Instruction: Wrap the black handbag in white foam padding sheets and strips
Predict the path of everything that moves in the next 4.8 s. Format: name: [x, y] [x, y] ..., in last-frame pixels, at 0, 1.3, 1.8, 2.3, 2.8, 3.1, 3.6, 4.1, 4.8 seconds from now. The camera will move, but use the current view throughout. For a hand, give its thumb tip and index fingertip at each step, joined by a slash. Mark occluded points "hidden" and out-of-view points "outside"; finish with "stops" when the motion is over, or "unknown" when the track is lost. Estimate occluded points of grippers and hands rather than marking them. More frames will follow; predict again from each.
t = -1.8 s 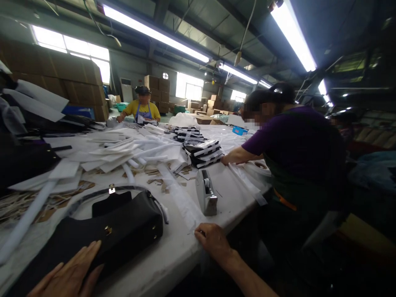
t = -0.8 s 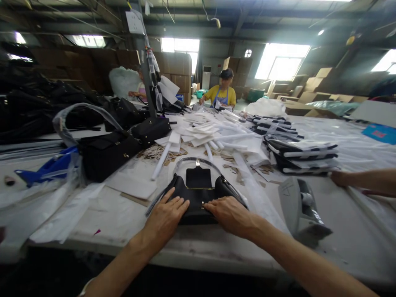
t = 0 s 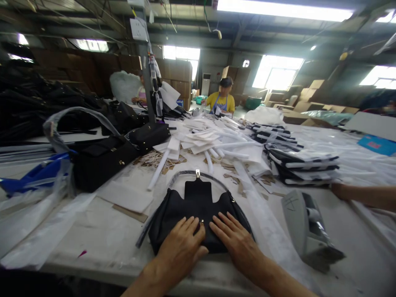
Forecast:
white foam tube: hidden [229, 144] [240, 144] outside [212, 257] [213, 253] hidden hidden [212, 249]
right hand: [226, 238]/[209, 225] [234, 155]/[232, 154] [257, 158]/[256, 152] outside/[238, 287] [226, 257]/[224, 249] [226, 248]/[221, 233] [221, 240]/[214, 231] [233, 237]/[223, 232] [231, 219]/[224, 208]

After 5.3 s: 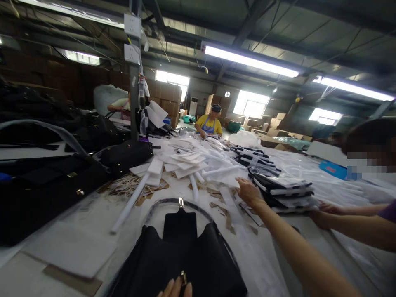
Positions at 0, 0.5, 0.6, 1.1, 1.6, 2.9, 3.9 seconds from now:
black handbag: [184, 257] [190, 239] [191, 238] [179, 257] [184, 258] [191, 252] [194, 255]
white foam tube: outside outside outside outside outside outside [226, 188]
thin white foam sheet: [226, 175] [222, 173] [224, 176] [191, 214] [195, 227] [201, 229] [195, 227]
right hand: [238, 188]/[235, 179] [235, 180]/[234, 182] [239, 178]/[239, 180] [212, 243]/[195, 239] [212, 256]/[201, 254] [199, 295]/[195, 248] [239, 202]/[239, 192]

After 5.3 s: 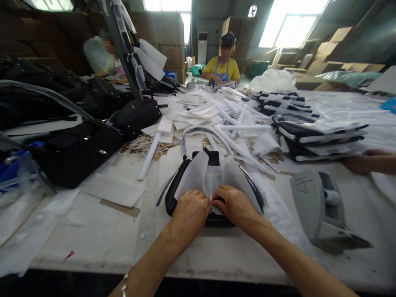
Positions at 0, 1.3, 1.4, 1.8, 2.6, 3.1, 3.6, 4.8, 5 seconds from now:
black handbag: [212, 198] [207, 193] [206, 192] [202, 194] [203, 192] [205, 188] [208, 189] stops
thin white foam sheet: [212, 180] [206, 174] [205, 170] [204, 173] [204, 178] [204, 183] [207, 180] stops
left hand: [211, 207]/[209, 208] [205, 178]/[203, 173] [203, 175]/[203, 169] [211, 196]/[209, 181] [206, 204]/[209, 184] [195, 181]/[197, 175] unknown
right hand: [214, 200]/[213, 202] [206, 184]/[211, 188] [210, 180]/[209, 185] [218, 215]/[211, 185] [180, 164]/[187, 159] [206, 163]/[203, 157] [208, 164]/[204, 162] [210, 160]/[210, 153] [203, 164]/[205, 169]

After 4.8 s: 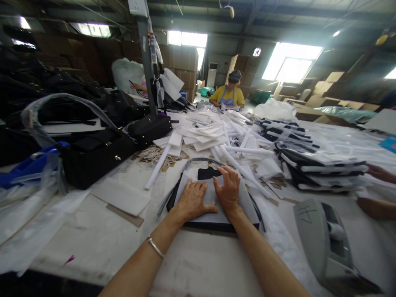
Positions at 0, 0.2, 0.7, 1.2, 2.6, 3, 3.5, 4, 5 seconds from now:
left hand: [218, 209]/[209, 184] [213, 195]/[207, 181] [208, 189]/[203, 181] [212, 188]/[202, 183] [195, 183]/[200, 183] [191, 184]/[198, 178] [200, 184]/[204, 182] [210, 213]/[213, 208] [210, 212]/[215, 205]
right hand: [216, 177]/[216, 170] [208, 181]/[209, 186] [209, 178]/[214, 186] [210, 177]/[215, 181] [219, 196]/[209, 190] [216, 206]/[209, 202] [211, 206]/[209, 204] [211, 206]/[211, 201] [211, 205]/[211, 201]

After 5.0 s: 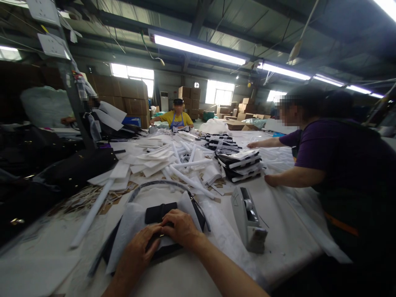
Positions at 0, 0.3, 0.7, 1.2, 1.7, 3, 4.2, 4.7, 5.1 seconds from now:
black handbag: [156, 232] [157, 231] [158, 232] [158, 230] [158, 230] [155, 234] [153, 240] [155, 238] [151, 242]
white foam tube: [184, 178] [184, 178] [184, 178] [184, 178] [184, 178] [184, 178] [184, 178] [190, 174] [180, 216]
left hand: [158, 239]/[163, 229] [158, 238]/[163, 229] [158, 241]/[163, 230] [160, 244]/[167, 235] [160, 249]/[167, 236] [161, 247]/[168, 238] [143, 270]/[168, 243] [145, 268]/[170, 241] [145, 260]/[170, 239]
right hand: [160, 230]/[160, 225] [162, 230]/[161, 226] [164, 230]/[162, 228] [165, 235]/[161, 231] [168, 238]/[161, 231] [165, 231]/[164, 233] [182, 196]/[181, 196] [195, 182]/[196, 177] [197, 223]/[191, 216]

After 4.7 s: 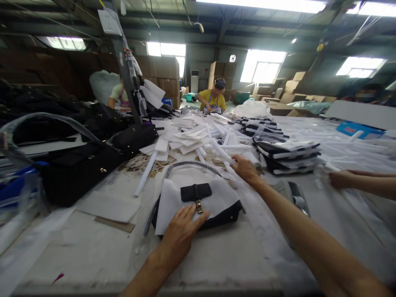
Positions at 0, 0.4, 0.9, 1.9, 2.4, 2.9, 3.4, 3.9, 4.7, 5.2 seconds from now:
black handbag: [197, 206] [194, 209] hidden hidden [195, 198] [196, 208] [197, 214] stops
white foam tube: [226, 157] [223, 196] [218, 228] [193, 230] [181, 230] stops
flat white foam strips: [161, 146] [161, 146] [161, 146] [160, 146] [162, 139] [194, 176] [193, 202] [192, 206] stops
right hand: [232, 166]/[232, 160] [241, 206]/[234, 197] [207, 234]/[202, 237] unknown

